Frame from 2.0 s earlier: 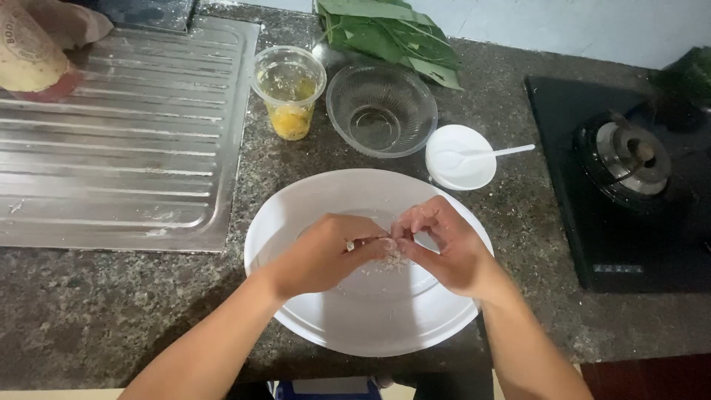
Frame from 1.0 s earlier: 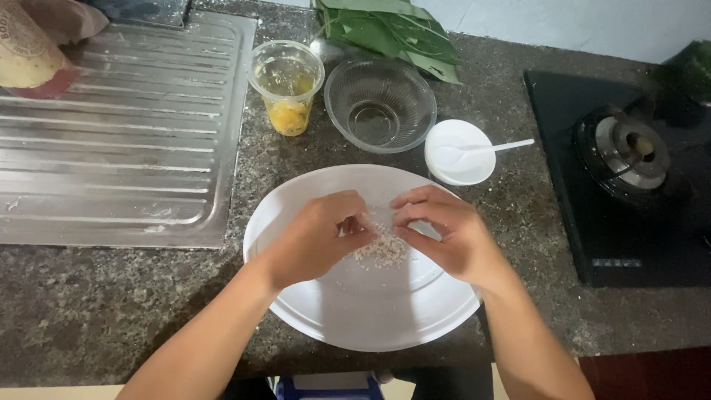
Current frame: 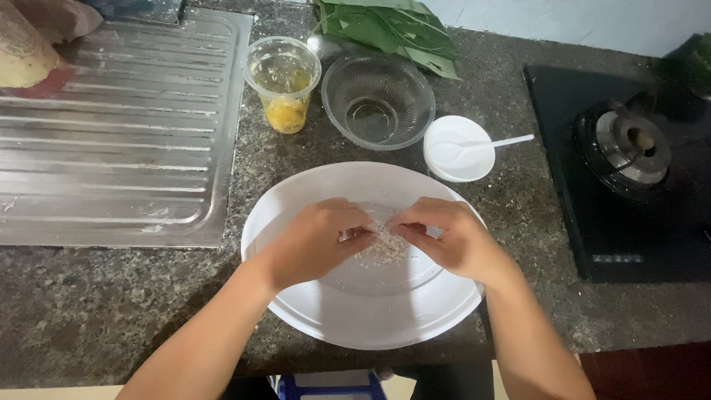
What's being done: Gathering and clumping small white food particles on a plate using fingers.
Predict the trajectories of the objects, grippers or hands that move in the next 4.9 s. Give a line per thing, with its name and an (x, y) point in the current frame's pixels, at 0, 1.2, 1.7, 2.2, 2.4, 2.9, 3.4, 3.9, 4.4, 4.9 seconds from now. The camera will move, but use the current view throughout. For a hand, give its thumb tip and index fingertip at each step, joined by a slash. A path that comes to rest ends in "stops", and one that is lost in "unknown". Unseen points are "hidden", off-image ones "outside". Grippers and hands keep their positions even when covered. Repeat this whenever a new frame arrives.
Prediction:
small pile of white food crumbs: (384, 243) (380, 241) (379, 240) (377, 242) (377, 245) (375, 242) (374, 245) (372, 250) stops
left hand: (366, 240)/(372, 232) (365, 242)/(356, 243) (372, 251)/(368, 238) (367, 254)/(362, 234) (368, 261)/(364, 234) (345, 277)/(357, 213) (360, 230)/(374, 226) (349, 251)/(345, 219) (392, 313)/(342, 266) (417, 358)/(383, 309)
right hand: (395, 231)/(389, 230) (409, 250)/(401, 236) (378, 252)/(383, 236) (388, 262)/(395, 233) (378, 261)/(400, 247) (390, 267)/(408, 236) (377, 286)/(377, 226) (405, 243)/(400, 214) (407, 334)/(419, 284) (412, 334)/(414, 293)

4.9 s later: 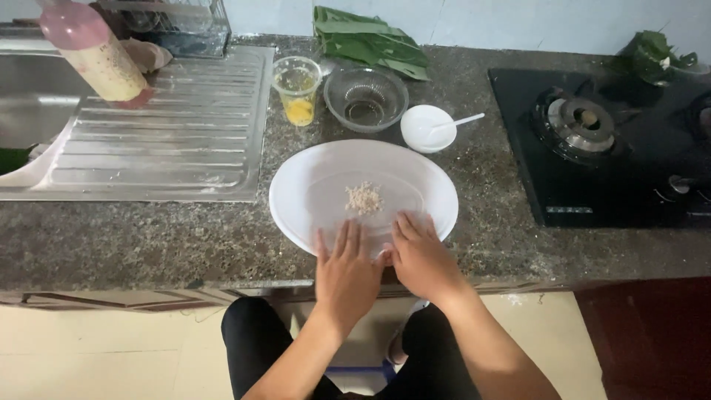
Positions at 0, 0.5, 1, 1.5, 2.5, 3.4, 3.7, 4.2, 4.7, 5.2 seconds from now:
small pile of white food crumbs: (363, 199) (363, 199) (374, 195) (372, 191) (369, 205) (377, 201) (374, 197) (368, 205) (367, 210) (362, 202)
left hand: (390, 254)/(366, 227) (383, 242)/(374, 226) (382, 210)/(374, 177) (373, 184)/(368, 165) (369, 214)/(361, 188) (376, 213)/(374, 171) (373, 206)/(368, 178) (369, 222)/(371, 186) (370, 215)/(369, 175) (356, 217)/(348, 182)
right hand: (389, 248)/(392, 225) (389, 240)/(383, 217) (387, 190)/(380, 173) (384, 188)/(370, 165) (382, 211)/(376, 184) (394, 193)/(383, 165) (393, 202)/(386, 176) (386, 210)/(377, 183) (381, 204)/(371, 179) (371, 223)/(378, 187)

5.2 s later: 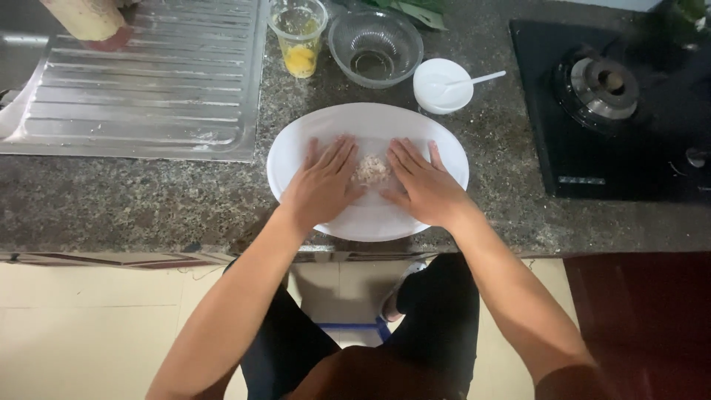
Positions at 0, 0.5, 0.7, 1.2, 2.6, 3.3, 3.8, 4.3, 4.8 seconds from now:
small pile of white food crumbs: (371, 170) (372, 166) (372, 167) (372, 175) (370, 167) (374, 165) (365, 163) (364, 150) (367, 158)
left hand: (365, 186)/(356, 148) (367, 178)/(368, 147) (367, 178)/(368, 149) (363, 176)/(368, 156) (359, 162)/(367, 154) (357, 155)/(359, 153) (360, 160)/(357, 160) (361, 146)/(352, 150) (355, 129)/(341, 144)
right hand: (380, 193)/(389, 155) (371, 181)/(371, 149) (370, 180)/(371, 149) (377, 176)/(371, 162) (380, 160)/(379, 158) (376, 154)/(390, 156) (374, 152)/(367, 155) (371, 125)/(373, 134) (387, 141)/(366, 126)

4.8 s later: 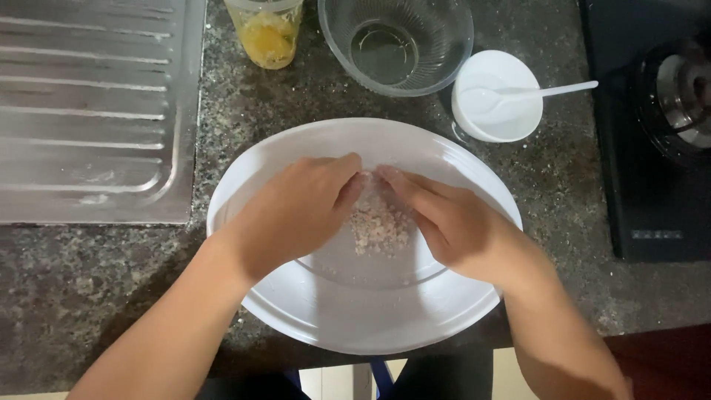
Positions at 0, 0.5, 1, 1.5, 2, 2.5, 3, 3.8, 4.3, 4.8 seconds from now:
left hand: (360, 178)/(338, 200) (366, 204)/(361, 209) (373, 226)/(369, 218) (365, 221)/(371, 221) (363, 218)/(361, 225) (370, 224)/(364, 226) (375, 231)/(372, 215) (366, 217)/(363, 225) (362, 211)/(360, 214) (362, 211)/(364, 213)
right hand: (413, 205)/(378, 173) (413, 217)/(381, 196) (391, 232)/(386, 217) (402, 223)/(393, 222) (384, 235)/(389, 227) (396, 234)/(402, 227) (396, 233)/(400, 218) (395, 219)/(389, 216) (378, 240)/(382, 216) (384, 226)/(386, 220)

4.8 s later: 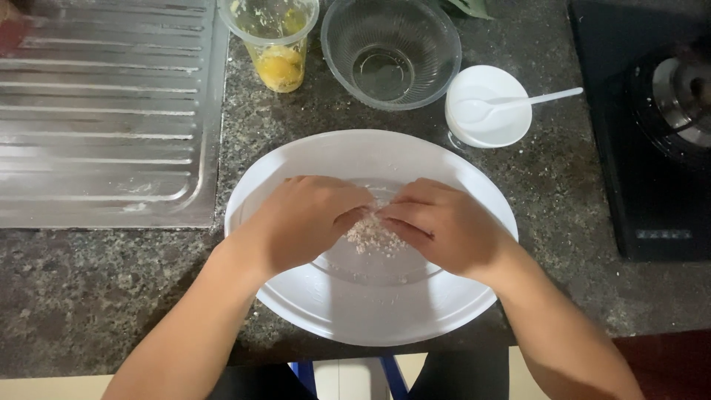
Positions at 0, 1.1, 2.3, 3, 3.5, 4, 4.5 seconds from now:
left hand: (362, 210)/(365, 213) (369, 213)/(371, 210) (368, 210)/(367, 217) (363, 204)/(362, 207) (371, 218)/(380, 208) (377, 220)/(371, 220) (379, 211)/(378, 211)
right hand: (383, 224)/(386, 219) (385, 230)/(402, 228) (388, 225)/(392, 222) (385, 228)/(387, 224) (385, 240)/(399, 232) (388, 235)/(390, 219) (389, 223)/(390, 217)

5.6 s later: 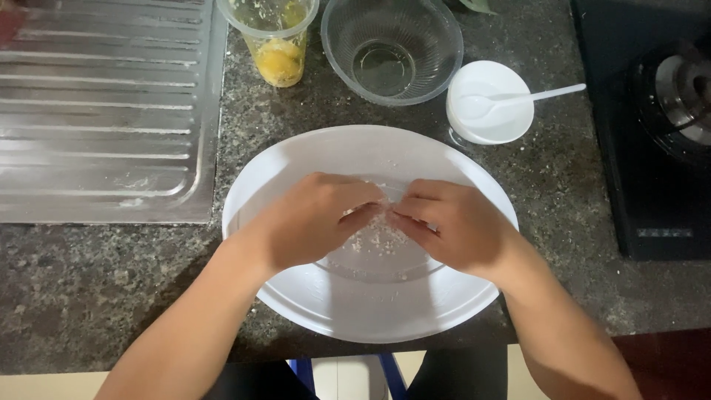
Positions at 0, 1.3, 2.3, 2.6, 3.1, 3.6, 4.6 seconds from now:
left hand: (368, 211)/(379, 208) (355, 235)/(360, 213) (357, 210)/(356, 215) (376, 219)/(370, 213) (365, 206)/(369, 200) (377, 218)/(368, 214) (361, 209)/(375, 203)
right hand: (394, 218)/(397, 220) (390, 224)/(398, 223) (401, 219)/(399, 218) (391, 227)/(406, 221) (377, 233)/(380, 206) (387, 220)/(387, 213) (390, 220)/(390, 219)

